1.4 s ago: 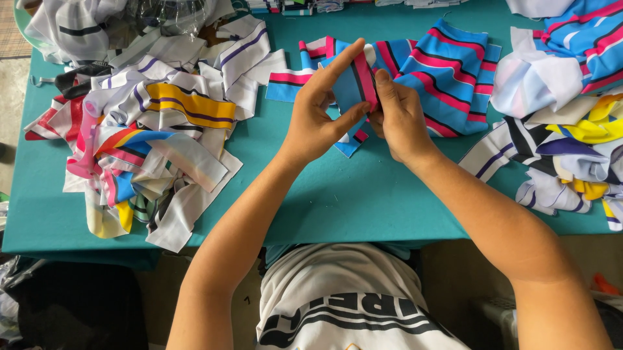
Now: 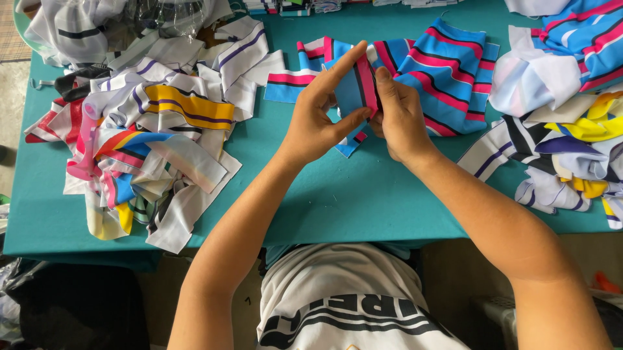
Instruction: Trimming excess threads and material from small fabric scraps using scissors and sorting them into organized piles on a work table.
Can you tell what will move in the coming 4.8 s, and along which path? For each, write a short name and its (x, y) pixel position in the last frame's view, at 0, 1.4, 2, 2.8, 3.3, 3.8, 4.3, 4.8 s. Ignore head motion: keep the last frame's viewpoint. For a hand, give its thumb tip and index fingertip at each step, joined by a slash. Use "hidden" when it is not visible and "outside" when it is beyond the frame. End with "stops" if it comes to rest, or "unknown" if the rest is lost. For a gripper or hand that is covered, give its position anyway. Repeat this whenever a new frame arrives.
narrow blue fabric strip with pink and black stripes: (356, 89) (359, 93) (361, 93) (349, 86) (354, 92) (323, 85) (355, 104) (364, 94)
thread snips with red and green handles: hidden hidden hidden (388, 76) (442, 46) (392, 86) (401, 64) (420, 62)
left hand: (372, 108)/(359, 49) (374, 113)/(363, 47) (375, 117)/(367, 49) (368, 104)/(347, 41) (375, 109)/(357, 40) (331, 71)/(308, 28) (369, 100)/(362, 58) (360, 85)/(356, 94)
right hand: (381, 73)/(384, 110) (384, 71)/(381, 109) (387, 70)/(378, 105) (403, 56)/(375, 96) (416, 47)/(405, 55) (373, 103)/(382, 128) (369, 82)/(375, 89) (393, 63)/(391, 79)

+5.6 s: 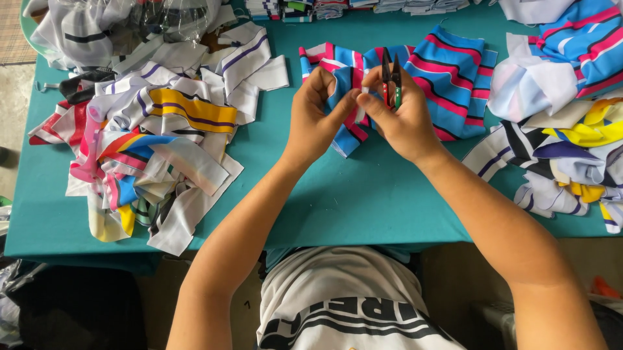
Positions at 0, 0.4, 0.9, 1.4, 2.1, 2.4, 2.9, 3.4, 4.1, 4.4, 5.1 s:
narrow blue fabric strip with pink and black stripes: (348, 105) (350, 109) (333, 97) (344, 100) (335, 106) (330, 98) (338, 91) (341, 90) (342, 90) (340, 89) (347, 92)
thread snips with red and green handles: (391, 81) (402, 73) (389, 80) (402, 73) (386, 72) (358, 104) hidden hidden hidden hidden hidden
left hand: (357, 91)/(338, 97) (357, 93)/(357, 58) (329, 75)/(320, 35) (364, 103)/(347, 49) (343, 84)/(325, 38) (337, 84)/(306, 28) (353, 93)/(322, 35) (354, 95)/(323, 39) (357, 96)/(326, 41) (356, 96)/(325, 39) (362, 100)/(331, 39)
right hand: (361, 94)/(367, 84) (368, 86)/(372, 82) (361, 94)/(362, 97) (364, 92)/(369, 92) (394, 78)/(365, 100) (362, 91)/(367, 135) (366, 90)/(375, 127) (367, 88)/(379, 125) stops

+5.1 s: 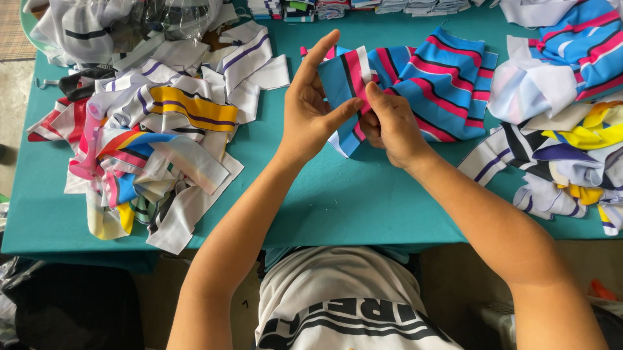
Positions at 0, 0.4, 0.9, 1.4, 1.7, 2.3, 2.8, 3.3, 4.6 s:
left hand: (362, 98)/(332, 38) (364, 100)/(336, 39) (365, 100)/(337, 39) (358, 92)/(336, 41) (352, 84)/(332, 42) (354, 88)/(329, 41) (356, 91)/(330, 43) (355, 91)/(328, 42) (359, 94)/(332, 43)
right hand: (371, 86)/(382, 126) (374, 83)/(379, 125) (375, 83)/(381, 125) (370, 85)/(379, 126) (368, 83)/(377, 127) (370, 83)/(365, 127) (369, 86)/(373, 127) (370, 85)/(378, 126) (370, 86)/(383, 128)

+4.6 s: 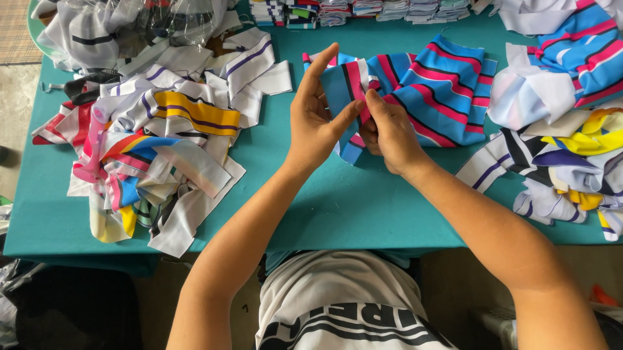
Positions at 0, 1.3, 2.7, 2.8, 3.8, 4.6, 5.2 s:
narrow blue fabric strip with pink and black stripes: (348, 97) (351, 99) (356, 103) (356, 103) (357, 103) (353, 104) (371, 103)
thread snips with red and green handles: hidden (373, 104) hidden hidden hidden (400, 82) (433, 66)
left hand: (360, 100)/(333, 51) (365, 104)/(342, 55) (372, 112)/(351, 60) (371, 111)/(350, 60) (374, 114)/(352, 60) (369, 112)/(353, 54) (369, 119)/(359, 71)
right hand: (371, 92)/(384, 134) (377, 88)/(375, 130) (379, 86)/(376, 125) (377, 88)/(376, 124) (379, 86)/(380, 127) (378, 84)/(376, 91) (406, 65)/(404, 74)

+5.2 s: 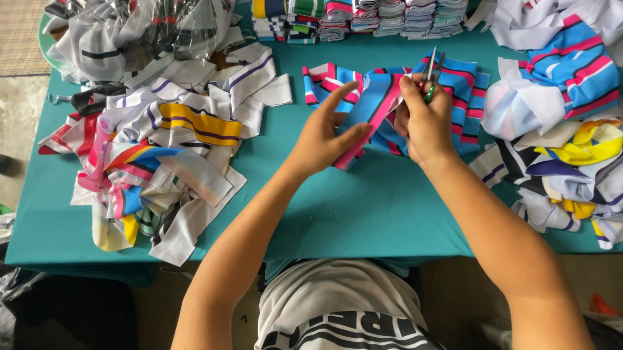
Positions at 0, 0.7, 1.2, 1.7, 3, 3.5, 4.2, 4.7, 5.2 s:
narrow blue fabric strip with pink and black stripes: (370, 113) (342, 134) (339, 126) (341, 122) (334, 122) (365, 111) (363, 133) (340, 130) (343, 135)
thread snips with red and green handles: (429, 78) (379, 102) (389, 98) (386, 103) (430, 86) (413, 83) (401, 92) (386, 102) (385, 101)
left hand: (368, 128)/(358, 82) (355, 104)/(341, 115) (348, 104)/(342, 84) (341, 94)/(339, 71) (349, 102)/(317, 53) (362, 109)/(326, 50) (359, 109)/(353, 151) (349, 101)/(341, 90) (355, 105)/(347, 72)
right hand: (403, 77)/(401, 85) (360, 112)/(369, 124) (361, 114)/(377, 127) (362, 124)/(347, 97) (404, 79)/(409, 80) (384, 92)/(391, 87) (373, 104)/(366, 84) (357, 117)/(361, 100) (358, 115)/(362, 113)

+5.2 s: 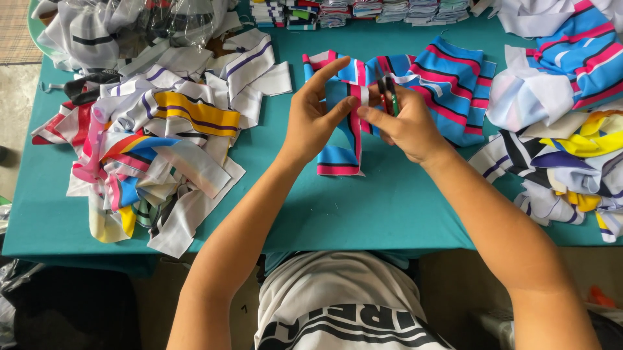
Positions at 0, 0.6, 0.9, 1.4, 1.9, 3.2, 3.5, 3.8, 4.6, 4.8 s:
narrow blue fabric strip with pink and black stripes: (345, 126) (347, 126) (344, 125) (340, 121) (358, 122) (349, 127) (349, 129) (350, 128) (344, 119) (352, 119)
thread snips with red and green handles: (387, 91) (389, 88) (394, 84) (433, 65) (387, 92) (392, 89) (424, 70) (437, 63) (364, 90) hidden
left hand: (357, 96)/(349, 61) (356, 97)/(363, 78) (344, 91)/(351, 70) (333, 84)/(336, 64) (370, 119)/(369, 70) (353, 99)/(356, 76) (350, 104)/(362, 88) (351, 106)/(363, 87) (355, 97)/(343, 58) (365, 109)/(354, 66)
right hand: (360, 106)/(364, 104) (368, 99)/(369, 102) (371, 98)/(374, 97) (410, 68)/(411, 72) (365, 99)/(373, 109) (370, 96)/(372, 95) (402, 78)/(402, 82) (414, 66)/(415, 72) (369, 91)/(376, 127) (372, 91)/(379, 127)

